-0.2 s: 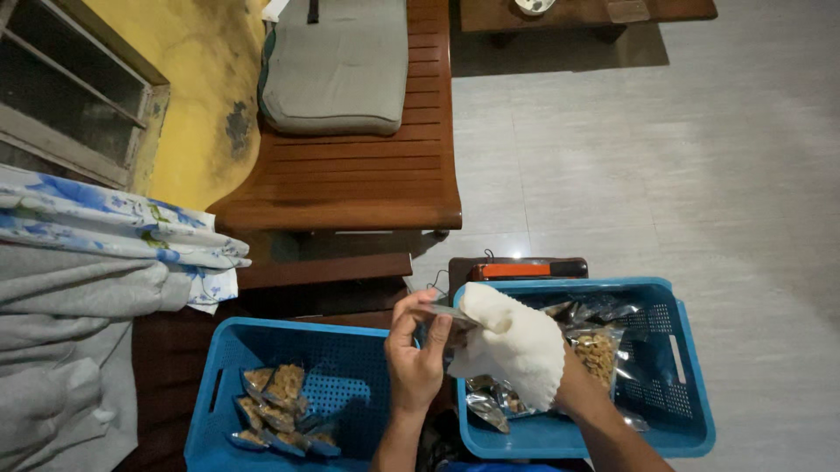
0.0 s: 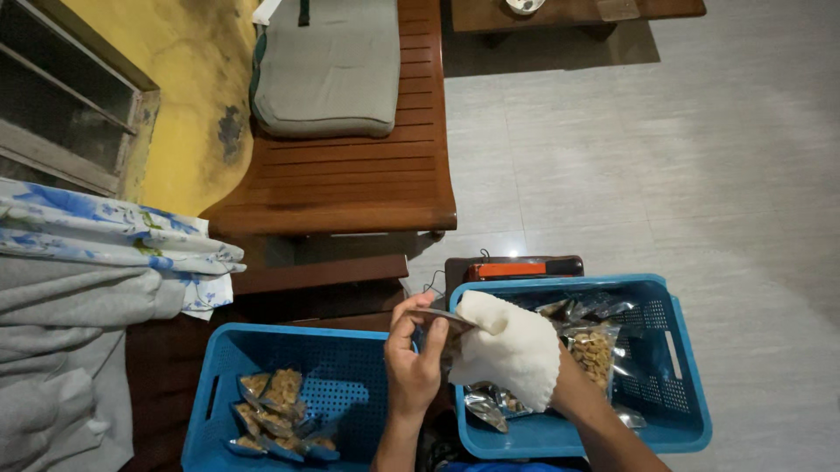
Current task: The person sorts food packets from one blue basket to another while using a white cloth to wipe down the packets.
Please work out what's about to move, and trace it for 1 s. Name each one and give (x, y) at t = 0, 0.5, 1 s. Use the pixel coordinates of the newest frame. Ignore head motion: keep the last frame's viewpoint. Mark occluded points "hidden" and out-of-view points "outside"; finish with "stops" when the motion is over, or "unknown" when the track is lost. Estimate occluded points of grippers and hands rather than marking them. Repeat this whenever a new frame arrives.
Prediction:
clear food packet: (448, 328) (444, 347) (451, 347)

